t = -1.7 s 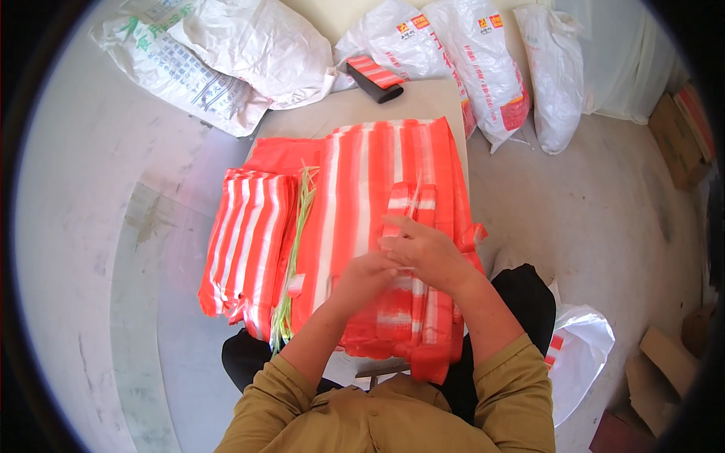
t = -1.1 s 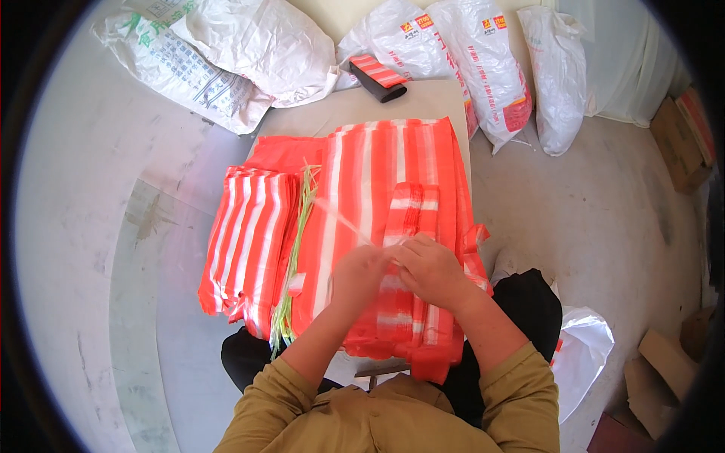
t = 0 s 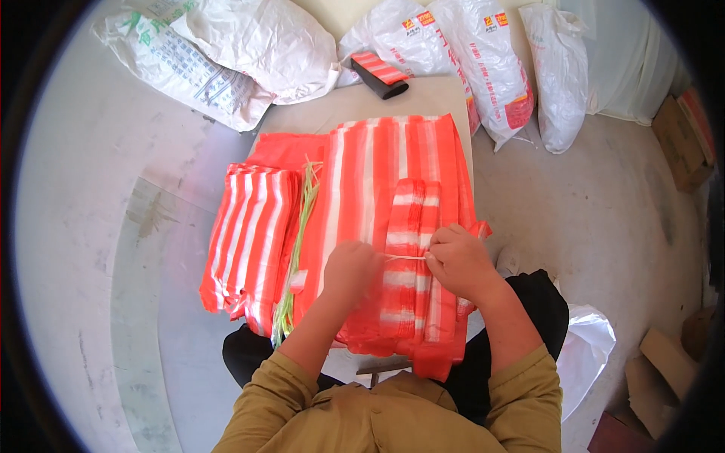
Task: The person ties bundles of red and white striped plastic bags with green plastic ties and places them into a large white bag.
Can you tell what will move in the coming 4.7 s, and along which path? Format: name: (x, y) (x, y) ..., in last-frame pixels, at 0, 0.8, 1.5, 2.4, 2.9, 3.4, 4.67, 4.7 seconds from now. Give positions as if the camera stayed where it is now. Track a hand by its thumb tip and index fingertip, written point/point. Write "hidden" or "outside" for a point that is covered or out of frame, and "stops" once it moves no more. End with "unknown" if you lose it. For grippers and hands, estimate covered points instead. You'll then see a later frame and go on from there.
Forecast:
thin pale green plastic tie: (406, 257) (397, 254) (419, 255) (399, 256) (396, 253) (404, 261) (395, 272) (396, 272)
left hand: (377, 258)/(375, 261) (387, 262)/(380, 261) (397, 262)/(398, 253) (394, 263)/(393, 263) (394, 256)/(393, 260) (382, 251)/(379, 244) (395, 278)/(399, 282) (394, 278)/(398, 282)
right hand: (432, 257)/(436, 261) (401, 260)/(410, 263) (403, 259)/(406, 258) (407, 259)/(405, 256) (407, 265)/(403, 260) (423, 274)/(419, 266) (406, 271)/(398, 264) (405, 272)/(396, 265)

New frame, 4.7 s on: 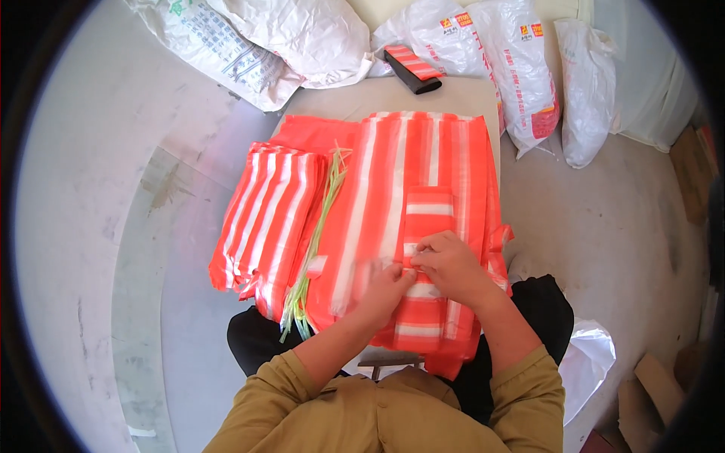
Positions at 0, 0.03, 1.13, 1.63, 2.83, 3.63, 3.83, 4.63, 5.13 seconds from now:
folded bundle of red and white striped bags: (425, 267) (425, 268) (429, 271) (428, 272) (427, 273) (446, 271) (445, 270) (444, 273) (457, 250)
thin pale green plastic tie: (415, 266) (415, 266) (435, 271) (431, 270) (433, 270) hidden hidden (445, 264) (455, 243)
left hand: (413, 273)/(415, 277) (412, 272)/(415, 277) (407, 263)/(419, 261) (419, 274)/(420, 265) (416, 266)/(422, 259) (440, 297)/(435, 274) (440, 299)/(433, 277) (433, 317)/(433, 280) (457, 330)/(450, 294)
right hand: (427, 267)/(419, 259) (425, 267)/(418, 259) (460, 256)/(468, 222) (455, 270)/(451, 256) (452, 260)/(457, 231) (430, 287)/(424, 255) (426, 282)/(425, 247) (476, 224)/(487, 196) (464, 271)/(470, 221)

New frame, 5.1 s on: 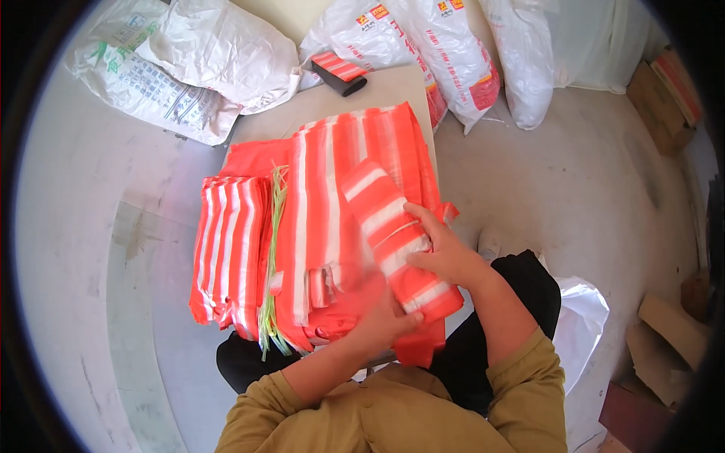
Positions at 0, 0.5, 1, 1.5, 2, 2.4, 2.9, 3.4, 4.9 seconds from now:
folded bundle of red and white striped bags: (400, 239) (470, 213) (554, 354) (527, 331) (516, 332) (516, 334) (522, 329) (545, 315) hidden
thin pale green plastic tie: (397, 232) (470, 200) (556, 349) (528, 329) (515, 332) (516, 334) hidden hidden hidden
left hand: (421, 318)/(409, 283) (356, 375)/(371, 361) (343, 366)/(348, 361) (337, 362)/(339, 354) (337, 362)/(337, 352) (335, 362)/(336, 353) (336, 362)/(337, 353) (356, 361)/(356, 352) (383, 371)/(386, 355)
right hand: (410, 258)/(409, 207) (485, 237)/(493, 181) (553, 372)/(562, 351) (517, 349)/(533, 335) (510, 351)/(522, 341) (503, 357)/(516, 348) (505, 350)/(517, 337) (539, 323)/(542, 317) (508, 271)/(513, 262)

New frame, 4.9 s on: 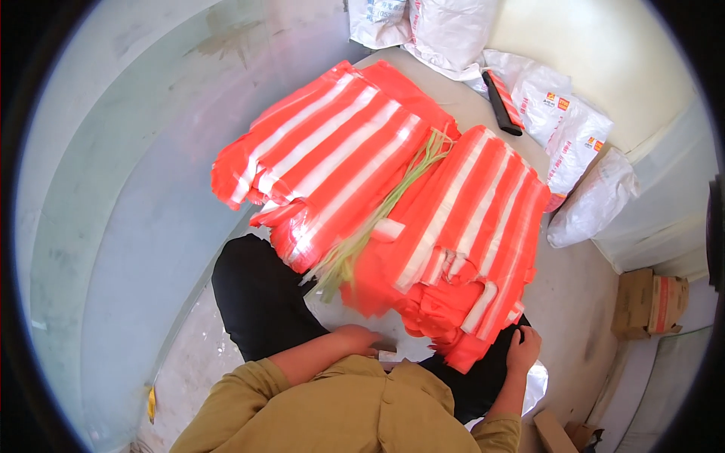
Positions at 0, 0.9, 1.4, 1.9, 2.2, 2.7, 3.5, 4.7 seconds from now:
right hand: (519, 332)/(523, 329) (527, 342)/(529, 339) (527, 341)/(529, 338) (528, 341)/(530, 338) (528, 342)/(530, 338) (528, 342)/(530, 339) (529, 341)/(531, 339) (468, 279)/(470, 265)

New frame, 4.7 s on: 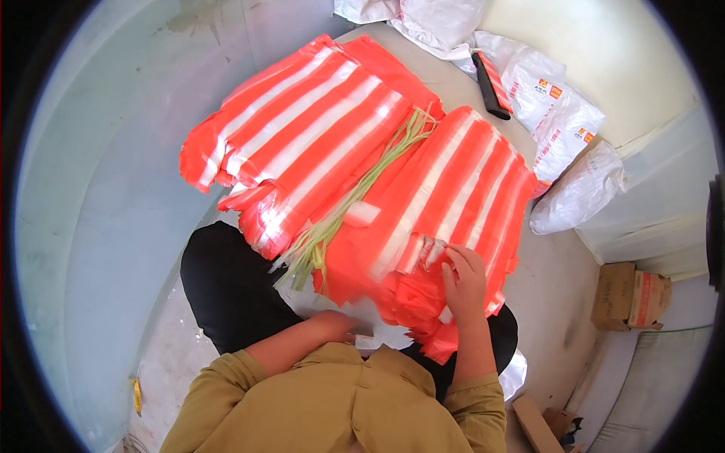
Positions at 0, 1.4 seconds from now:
left hand: (354, 343)/(361, 327) (348, 335)/(346, 324)

